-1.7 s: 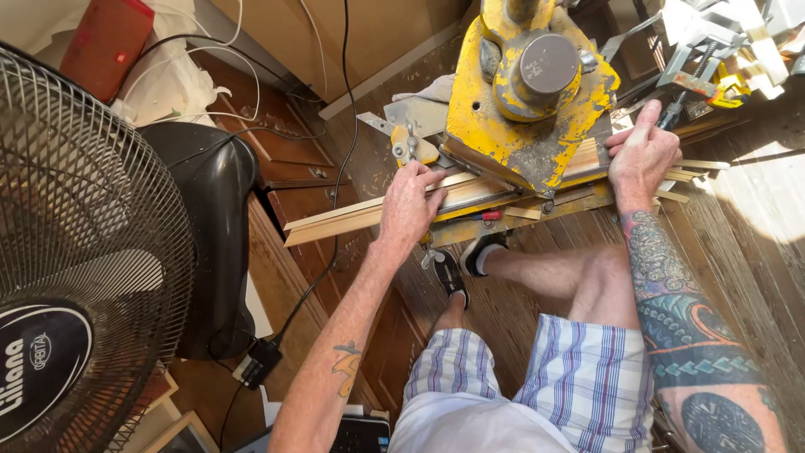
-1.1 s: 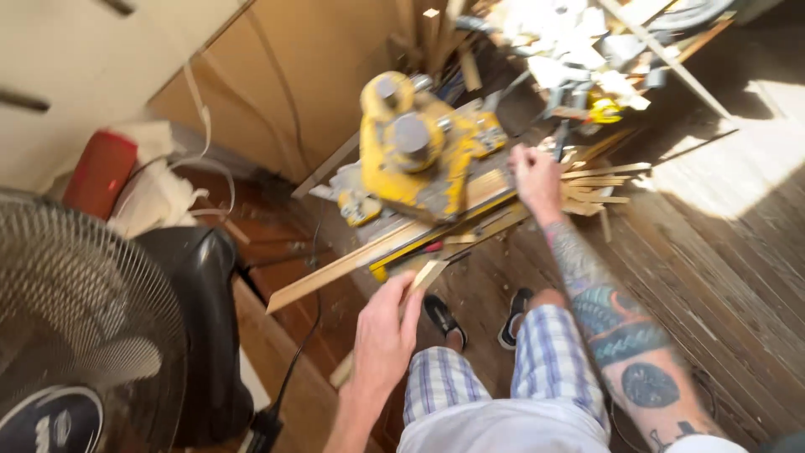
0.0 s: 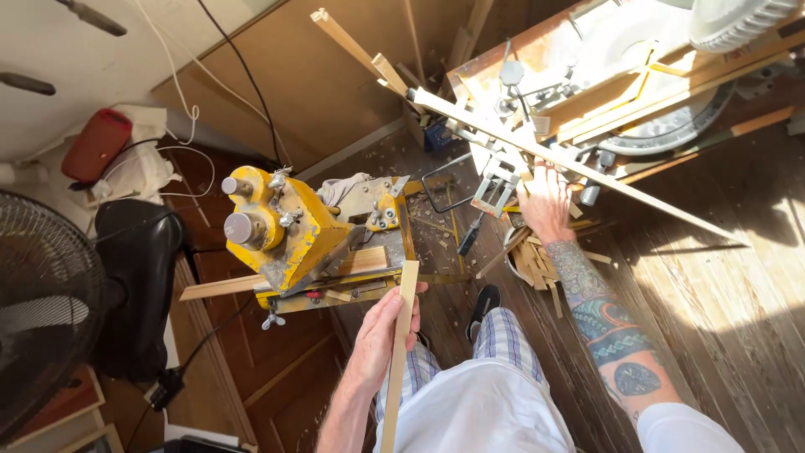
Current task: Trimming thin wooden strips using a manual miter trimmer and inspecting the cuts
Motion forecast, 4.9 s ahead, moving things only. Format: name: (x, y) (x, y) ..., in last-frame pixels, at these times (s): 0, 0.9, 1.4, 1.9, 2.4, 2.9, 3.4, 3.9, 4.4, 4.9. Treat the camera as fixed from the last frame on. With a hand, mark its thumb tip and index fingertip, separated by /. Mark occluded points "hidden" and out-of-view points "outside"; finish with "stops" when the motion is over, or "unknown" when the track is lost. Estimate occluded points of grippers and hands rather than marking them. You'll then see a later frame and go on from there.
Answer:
thin mitered wooden strip: (400, 352) (219, 356) (33, 336) (16, 323) (17, 319) (34, 300) (34, 296) outside outside outside
thin mitered wooden strip: hidden (304, 262) (157, 293) (151, 234) (164, 229) (168, 219) (162, 220) (108, 259) (105, 272) (100, 299)
left hand: (401, 295)/(427, 288) (180, 314)/(195, 279) outside (10, 332)/outside (26, 331)/outside (31, 306)/(16, 269) (32, 300)/(15, 264) outside outside outside
right hand: (521, 182)/(523, 176) (336, 359)/(333, 328) (191, 344)/(182, 310) (196, 294)/(191, 268) (226, 282)/(218, 256) (228, 278)/(222, 254) (224, 279)/(217, 257) (183, 332)/(176, 306) (176, 351)/(173, 323) (169, 395)/(174, 360)

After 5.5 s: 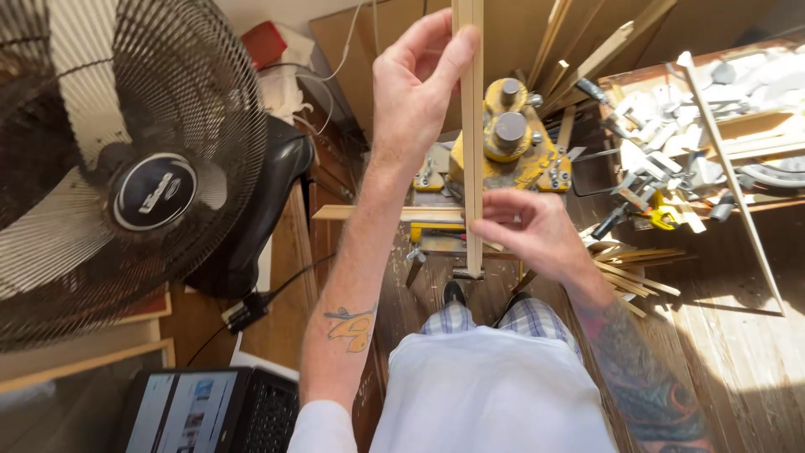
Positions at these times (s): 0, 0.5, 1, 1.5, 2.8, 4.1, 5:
thin mitered wooden strip: (468, 132) (494, 122) (540, 102) (556, 97) (540, 92) (537, 80) (463, 196)
thin mitered wooden strip: (478, 138) (504, 127) (539, 111) (647, 178) (552, 98) (536, 71) (681, 181)
left hand: (472, 37)/(475, 20) (509, 2)/outside (555, 34)/outside (571, 25)/outside (551, 95)/(554, 46) (542, 79)/(551, 35) (501, 204)/(515, 156)
right hand: (473, 228)/(469, 207) (491, 206)/(488, 181) (512, 214)/(514, 193) (738, 83)/(702, 87) (534, 116)/(556, 108) (516, 111)/(542, 83) (680, 181)/(686, 164)

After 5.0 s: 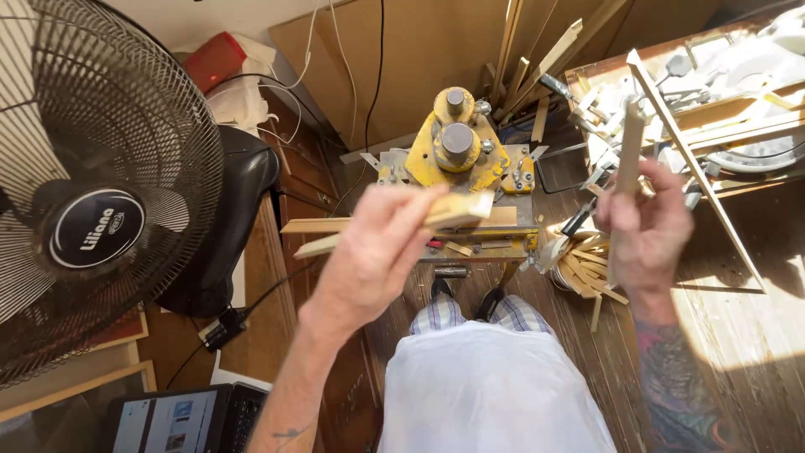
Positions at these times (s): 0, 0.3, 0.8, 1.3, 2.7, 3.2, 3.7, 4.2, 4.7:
thin mitered wooden strip: (390, 226) (342, 264) (347, 245) (342, 234) (371, 234) (349, 201) (352, 207) (355, 203) (357, 204)
thin mitered wooden strip: (625, 189) (592, 239) (474, 182) (520, 180) (601, 103) (602, 161) stops
left hand: (431, 230)/(437, 184) (404, 253)/(405, 240) (403, 249)/(409, 240) (395, 242)/(408, 231) (426, 227)/(431, 220) (405, 203)/(412, 199) stops
right hand: (621, 191)/(627, 173) (591, 241)/(578, 212) (432, 194)/(417, 188) (535, 202)/(533, 191) (601, 126)/(616, 116) (532, 185)/(526, 187) (534, 188)/(531, 197) (541, 192)/(537, 210) (541, 192)/(536, 211)

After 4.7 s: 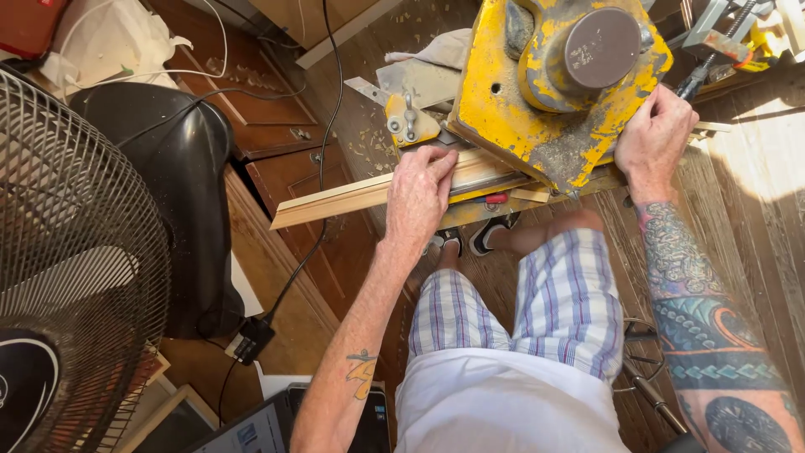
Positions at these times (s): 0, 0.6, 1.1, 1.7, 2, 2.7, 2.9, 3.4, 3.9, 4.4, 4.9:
right hand: (655, 90)/(646, 124) (656, 88)/(646, 123) (661, 92)/(648, 127) (657, 86)/(648, 127) (657, 83)/(641, 127) (656, 84)/(637, 125) stops

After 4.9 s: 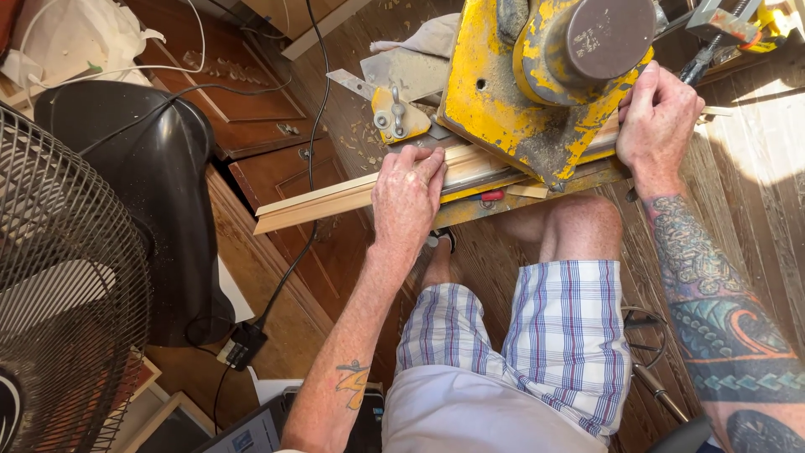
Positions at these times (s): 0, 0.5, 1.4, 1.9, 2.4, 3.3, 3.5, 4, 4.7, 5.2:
left hand: (444, 164)/(441, 152) (444, 164)/(443, 154) (444, 164)/(441, 155) (444, 164)/(441, 155) (445, 164)/(443, 155) (443, 164)/(440, 155) (444, 164)/(441, 155) (444, 168)/(440, 159) (442, 168)/(438, 155) (432, 175)/(433, 155)

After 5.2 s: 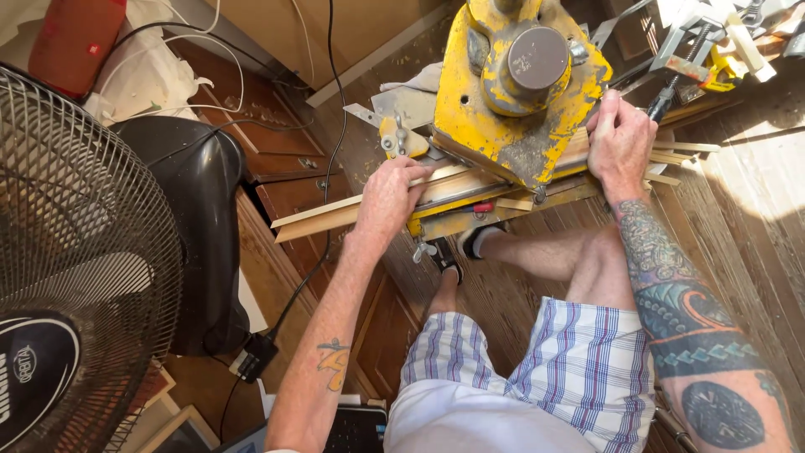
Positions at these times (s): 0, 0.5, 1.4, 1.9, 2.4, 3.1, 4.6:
thin mitered wooden strip: (358, 199) (404, 297) (619, 225) outside hidden hidden (781, 136)
thin mitered wooden strip: (743, 42) (731, 24) outside (765, 45) outside outside (631, 114)
left hand: (429, 189)/(430, 172) (456, 283)/(464, 275) (613, 199)/(572, 204) unknown
right hand: (612, 92)/(588, 133) (619, 109)/(612, 135) (713, 22)/(724, 20) (678, 203)/(706, 146) (606, 171)/(640, 89) (567, 163)/(584, 117) (558, 180)/(581, 139)

